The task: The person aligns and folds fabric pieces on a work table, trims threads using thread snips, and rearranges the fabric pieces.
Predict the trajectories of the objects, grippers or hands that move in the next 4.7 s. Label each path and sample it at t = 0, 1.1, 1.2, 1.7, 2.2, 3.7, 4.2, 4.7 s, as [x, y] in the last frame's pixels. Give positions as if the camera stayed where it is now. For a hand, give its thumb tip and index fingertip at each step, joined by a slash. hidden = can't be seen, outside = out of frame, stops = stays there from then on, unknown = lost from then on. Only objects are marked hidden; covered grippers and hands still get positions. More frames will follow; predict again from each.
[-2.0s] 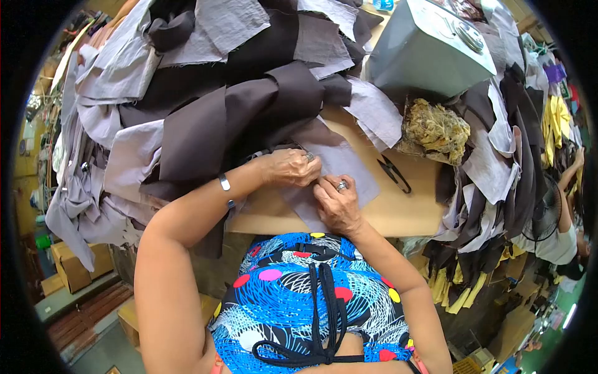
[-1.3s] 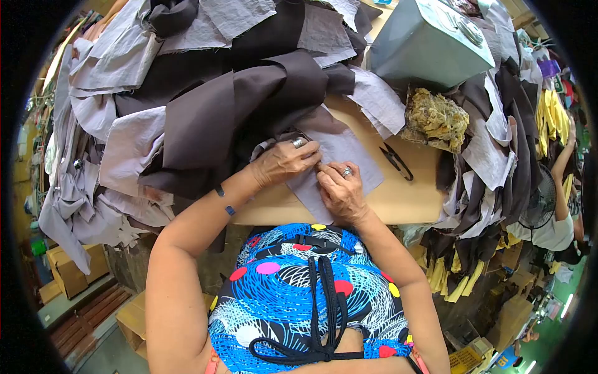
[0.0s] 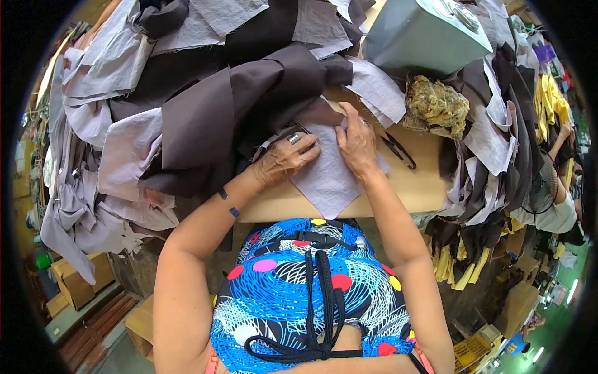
left hand: [305, 157]/[319, 148] [309, 163]/[324, 156] [309, 163]/[324, 157] [306, 163]/[320, 151] [311, 163]/[323, 145] [305, 158]/[320, 144] [304, 160]/[325, 148] [296, 161]/[307, 144]
right hand: [340, 129]/[343, 104] [343, 127]/[341, 105] [344, 127]/[341, 104] [337, 118]/[328, 89] [336, 117]/[328, 92] [331, 147]/[321, 105] [369, 180]/[361, 139] [331, 113]/[322, 77]

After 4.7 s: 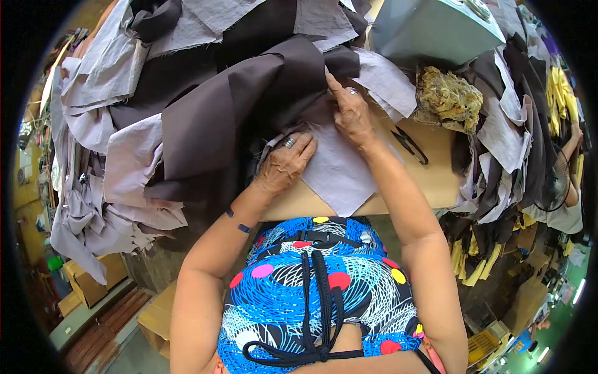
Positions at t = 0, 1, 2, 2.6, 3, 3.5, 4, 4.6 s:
dark brown fabric panel with lavender pocket linings: [256, 112] [254, 106] [276, 119] [271, 102] [271, 126] [271, 130] [277, 131] [276, 134]
left hand: [302, 157]/[313, 140] [275, 117]/[279, 107] [286, 106]/[292, 101] [296, 128]/[305, 114] [290, 128]/[302, 98] [295, 120]/[301, 99] [307, 101]/[308, 86] [304, 100]/[308, 94]
right hand: [337, 106]/[325, 69] [325, 148]/[318, 131] [326, 148]/[316, 129] [324, 145]/[315, 128] [327, 146]/[320, 135] [321, 140]/[313, 121] stops

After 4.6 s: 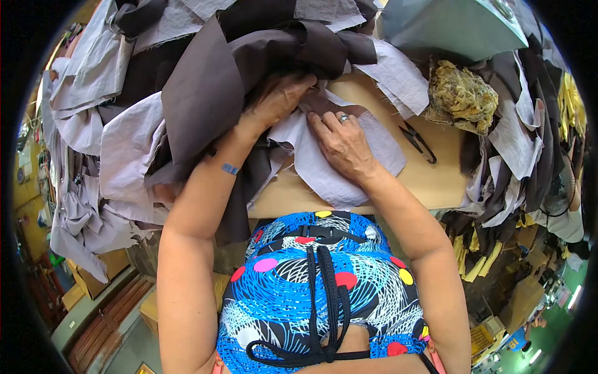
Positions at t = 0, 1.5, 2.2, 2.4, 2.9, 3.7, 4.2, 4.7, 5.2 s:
dark brown fabric panel with lavender pocket linings: [275, 127] [270, 121] [271, 124] [272, 126] [268, 127] [270, 125] [270, 120] [268, 123] [254, 105]
left hand: [305, 90]/[310, 84] [280, 89]/[304, 74] [296, 90]/[299, 75] [296, 91]/[304, 74] [290, 108]/[291, 77] [283, 95]/[301, 80] [284, 90]/[304, 78] [281, 90]/[303, 75] [293, 130]/[306, 113]
right hand: [321, 134]/[313, 115] [312, 127]/[300, 106] [319, 127]/[314, 115] [315, 127]/[306, 106] [334, 141]/[326, 123] [322, 141]/[312, 122] [313, 129]/[300, 109] [335, 153]/[328, 137] [336, 144]/[326, 132]

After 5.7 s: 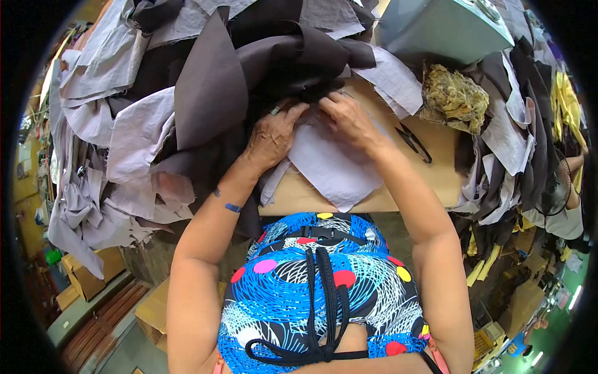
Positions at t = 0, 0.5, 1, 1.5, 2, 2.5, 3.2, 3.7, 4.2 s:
dark brown fabric panel with lavender pocket linings: [256, 105] [253, 106] [255, 108] [260, 110] [269, 112] [257, 110] [260, 106] [246, 126] [247, 106]
left hand: [290, 125]/[304, 104] [292, 127]/[305, 110] [295, 128]/[313, 117] [298, 136]/[308, 114] [316, 151]/[309, 138] [269, 115]/[280, 106] [303, 130]/[296, 109] [324, 161]/[332, 144] [260, 190]/[261, 181]
right hand: [324, 114]/[322, 110] [311, 109]/[309, 101] [347, 146]/[348, 133] [383, 195]/[384, 177] [382, 87]/[393, 79] [372, 140]/[330, 109] [329, 125]/[323, 125] [280, 200]/[266, 183] [310, 149]/[312, 138]

